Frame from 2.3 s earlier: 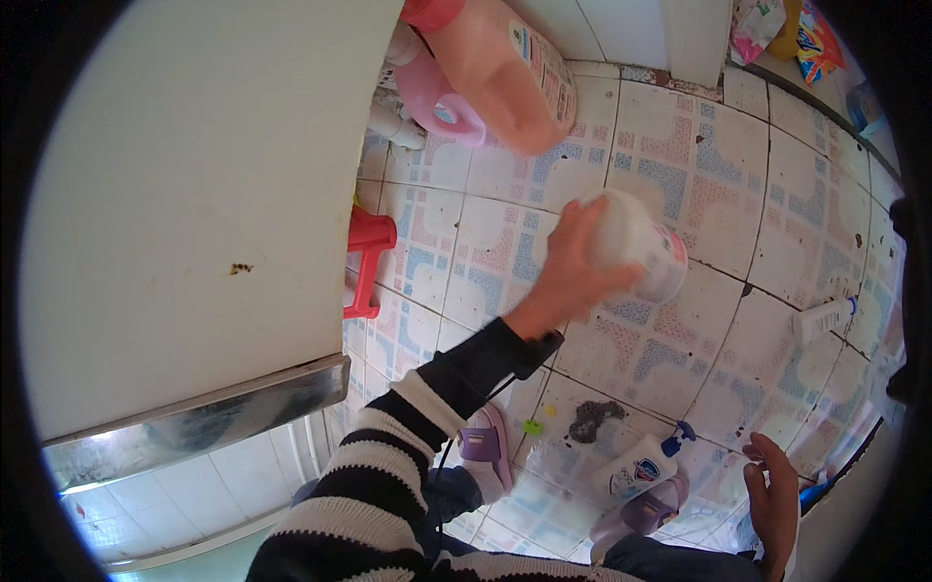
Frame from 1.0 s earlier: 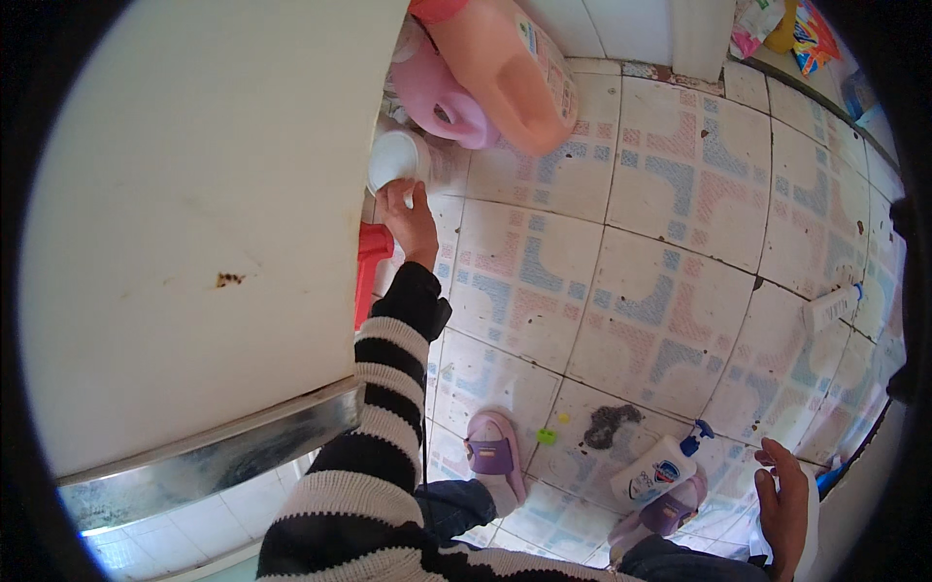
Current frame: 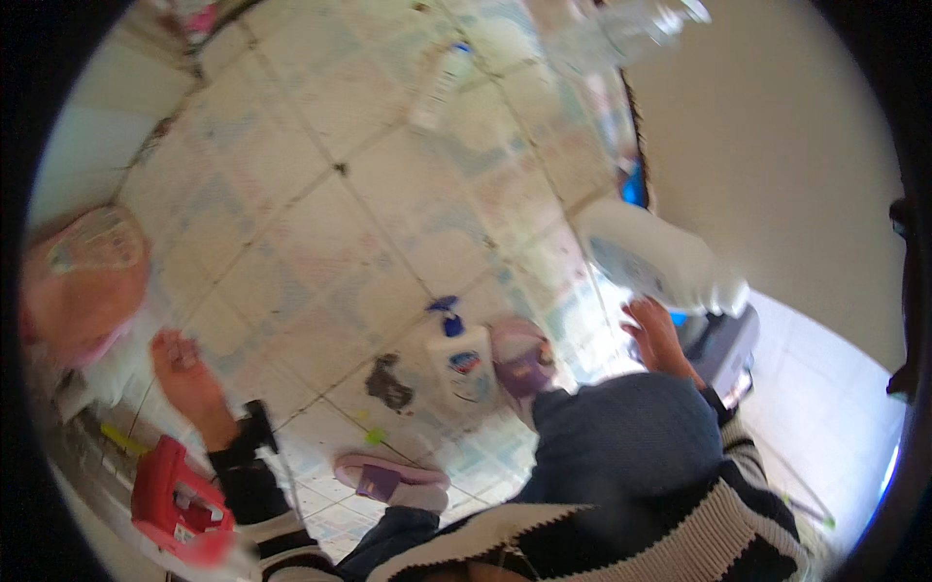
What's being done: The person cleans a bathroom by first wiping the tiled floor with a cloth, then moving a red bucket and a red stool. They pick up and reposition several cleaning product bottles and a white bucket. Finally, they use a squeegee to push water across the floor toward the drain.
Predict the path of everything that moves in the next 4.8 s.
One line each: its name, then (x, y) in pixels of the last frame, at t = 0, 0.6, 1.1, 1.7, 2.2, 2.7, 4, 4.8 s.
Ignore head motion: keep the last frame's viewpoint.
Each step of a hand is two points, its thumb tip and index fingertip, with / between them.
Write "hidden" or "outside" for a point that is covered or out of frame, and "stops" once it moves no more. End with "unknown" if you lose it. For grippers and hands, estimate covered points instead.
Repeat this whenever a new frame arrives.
large white detergent jug: (658, 259) (656, 230) (212, 193) (112, 216) (101, 204) stops
yellow bottle and pink pouch: outside outside outside outside outside outside outside (155, 146)
left hand: (160, 350)/(160, 336) (548, 296)/(548, 268) (297, 228)/(220, 229) (159, 226)/(111, 250) (193, 280)/(153, 283) (309, 236)/(248, 252) (354, 227)/(262, 250) (340, 236)/(255, 265)
right hand: (636, 303)/(630, 294) (673, 281)/(667, 257) (375, 345)/(287, 261) (447, 263)/(414, 239) (214, 172)/(197, 151) (452, 243)/(423, 194) (284, 10)/outside (287, 123)/(269, 120)

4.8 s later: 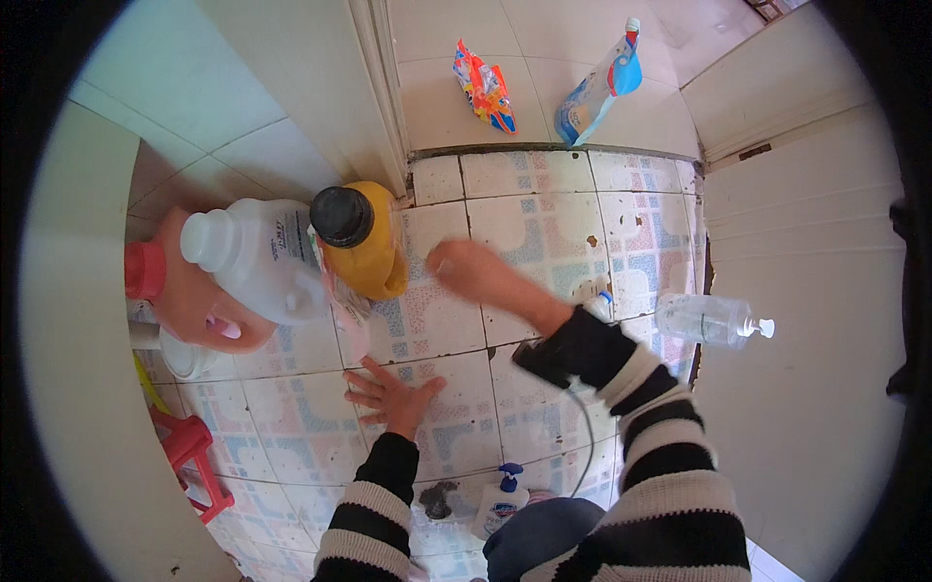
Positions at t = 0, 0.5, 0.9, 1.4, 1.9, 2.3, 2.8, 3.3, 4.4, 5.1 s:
orange detergent packet: (485, 90) (490, 90) (463, 208) (427, 250) stops
clear pump bottle: (708, 320) (708, 320) (708, 320) (708, 320) (676, 325) (448, 395) (212, 407) (179, 368) (224, 397) (226, 367)
small white bottle with blue cap: (599, 304) (599, 304) (599, 304) (599, 304) (599, 304) (599, 304) (599, 304) (599, 304) (599, 304) (513, 345)
left hand: (441, 380)/(360, 363) (451, 380)/(368, 361) (461, 372)/(380, 349) (432, 376)/(352, 365) (445, 372)/(364, 352) (487, 396)/(404, 348) (180, 416)/(152, 421) (147, 409)/(119, 399) (215, 390)/(168, 407) (346, 367)/(345, 348)
right hand: (444, 284)/(429, 269) (516, 92)/(515, 102) (478, 246)/(485, 215) (672, 329)/(674, 326) (674, 340)/(722, 317) (481, 425)/(486, 371) (480, 440)/(468, 417) (484, 451)/(472, 437) (485, 454)/(476, 444) (517, 352)/(499, 341)

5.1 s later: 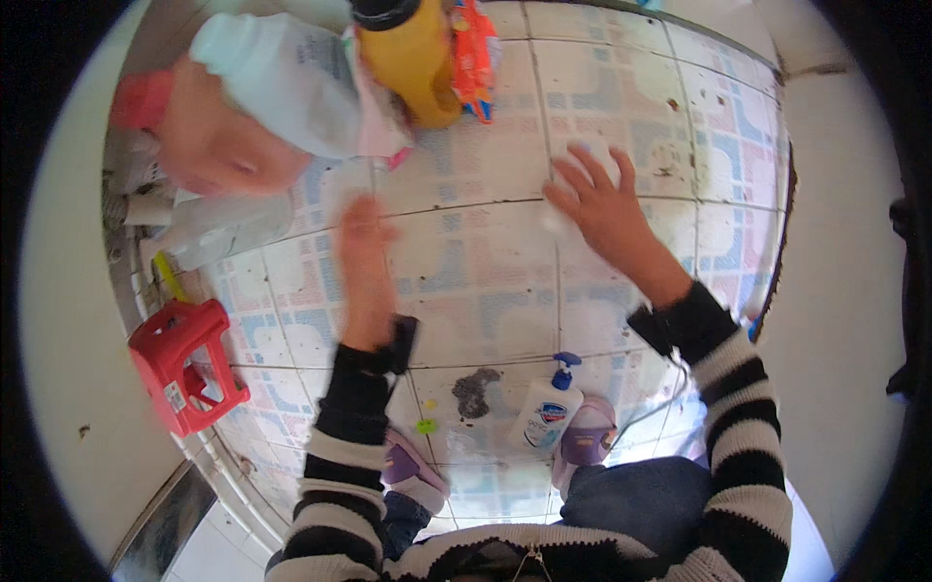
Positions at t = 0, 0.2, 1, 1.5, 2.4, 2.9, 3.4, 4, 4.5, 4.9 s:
small white bottle with blue cap: (571, 196) (492, 255) (273, 197) (259, 218) stops
white soap bottle with blue pump: (549, 412) (549, 412) (549, 412) (543, 404) (293, 215) (280, 218) stops
left hand: (364, 218)/(366, 200) (487, 244)/(506, 242) (298, 175)/(257, 187) (309, 219)/(299, 218) (332, 204)/(286, 201) (314, 286)/(284, 299) (370, 572)/(360, 522) outside (319, 501)/(323, 472) (308, 460)/(313, 442)
right hand: (576, 207)/(555, 190) (530, 296)/(492, 295) (562, 316)/(524, 292) (566, 368)/(564, 347) (663, 492)/(669, 466) outside/(718, 571) outside/(801, 564) (797, 336)/(796, 285) (659, 113)/(658, 72) (616, 86)/(622, 52)

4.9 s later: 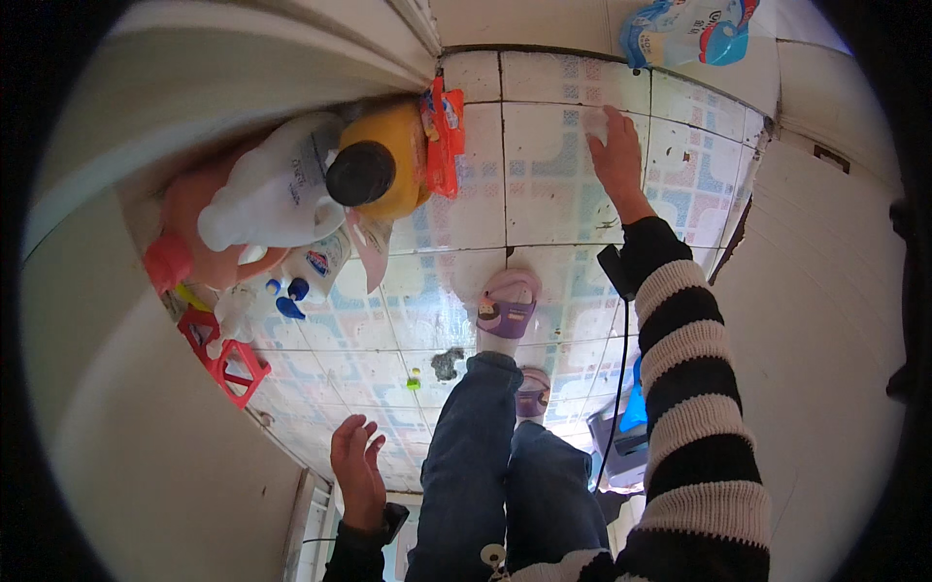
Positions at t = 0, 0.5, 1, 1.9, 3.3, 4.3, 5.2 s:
small clear plastic cap: (597, 122) (661, 344) outside outside outside hidden hidden
green and purple squeegee: hidden hidden hidden (603, 557) (603, 557) (618, 560) (586, 577)
left hand: (358, 430)/(356, 418) (396, 509)/(393, 491) outside outside outside outside outside
right hand: (592, 140)/(609, 107) (651, 377)/(649, 299) outside/(715, 557) outside outside outside (508, 579)/(509, 575)

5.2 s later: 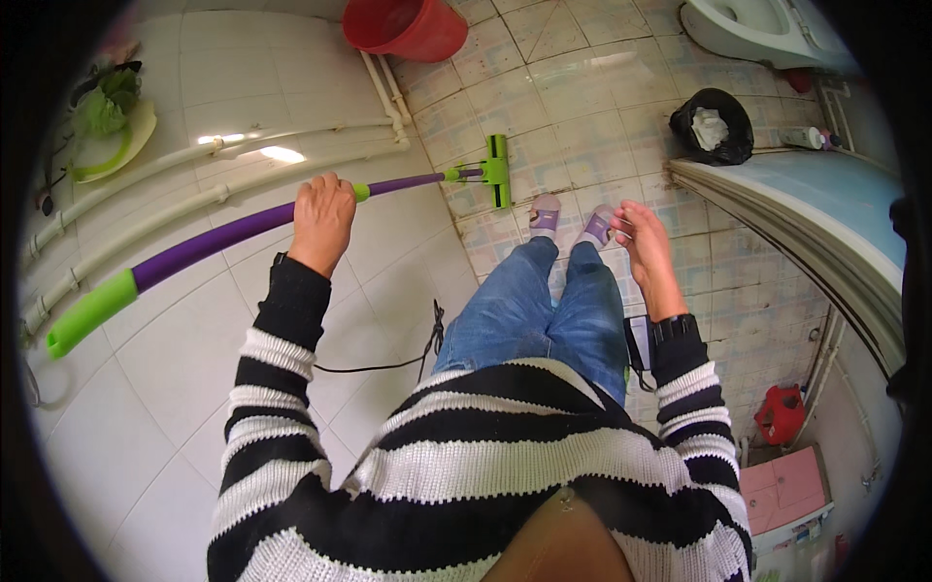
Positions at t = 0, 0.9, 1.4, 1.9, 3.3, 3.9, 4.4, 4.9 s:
green and purple squeegee: (364, 192) (398, 235) (471, 240) (458, 154) (623, 291) (710, 394) (632, 252) (670, 301)
left hand: (334, 204)/(337, 200) (266, 267)/(262, 282) (356, 377)/(345, 367) (391, 300)/(375, 298) (439, 245)/(425, 229) (701, 418)/(705, 401) (429, 247)/(448, 187) (562, 310)/(568, 286)
right hand: (626, 209)/(621, 202) (570, 106)/(567, 122) (604, 107)/(596, 115) (577, 62)/(591, 60) (682, 317)/(680, 315) (733, 405)/(730, 403) (681, 297)/(676, 302) (715, 331)/(712, 335)

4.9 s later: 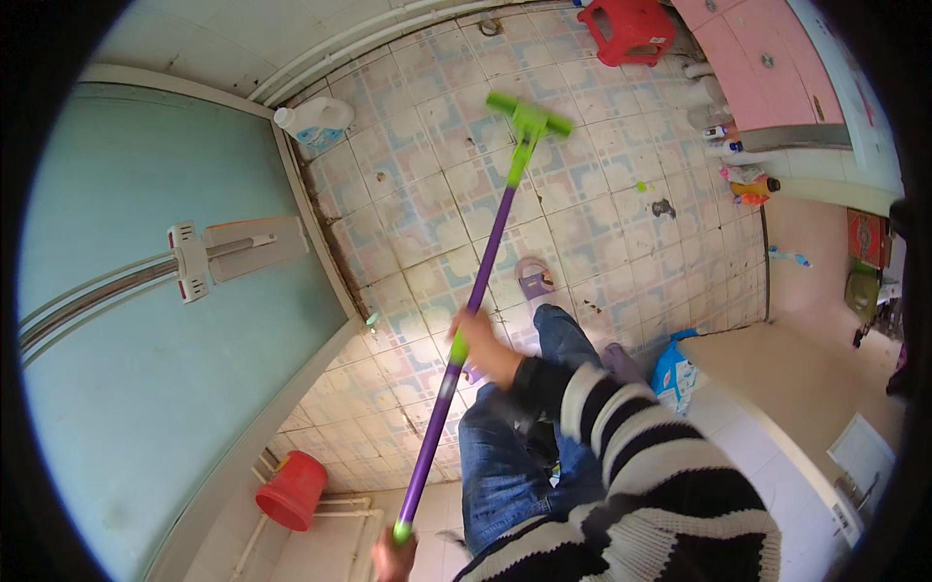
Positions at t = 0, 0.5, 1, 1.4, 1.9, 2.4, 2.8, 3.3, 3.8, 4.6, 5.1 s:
green and purple squeegee: (466, 332) (475, 261) (426, 421) (451, 172) (449, 423) (476, 207) (458, 148) (465, 147) (438, 147) (359, 209) (439, 376)
left hand: (410, 535)/(393, 528) (448, 503)/(429, 499) outside (510, 400)/(491, 402) outside (443, 456)/(433, 458) (433, 356)/(416, 355) (469, 370)/(450, 371) (433, 386)/(416, 385) (425, 446)/(410, 454) outside
right hand: (451, 315)/(455, 323) (468, 245)/(482, 239) (403, 437)/(414, 423) (432, 156)/(437, 160) (435, 433)/(447, 422) (467, 196)/(468, 208) (462, 124)/(464, 127) (466, 125)/(473, 126) (441, 127)/(447, 130) (347, 187)/(359, 185) (420, 366)/(431, 353)

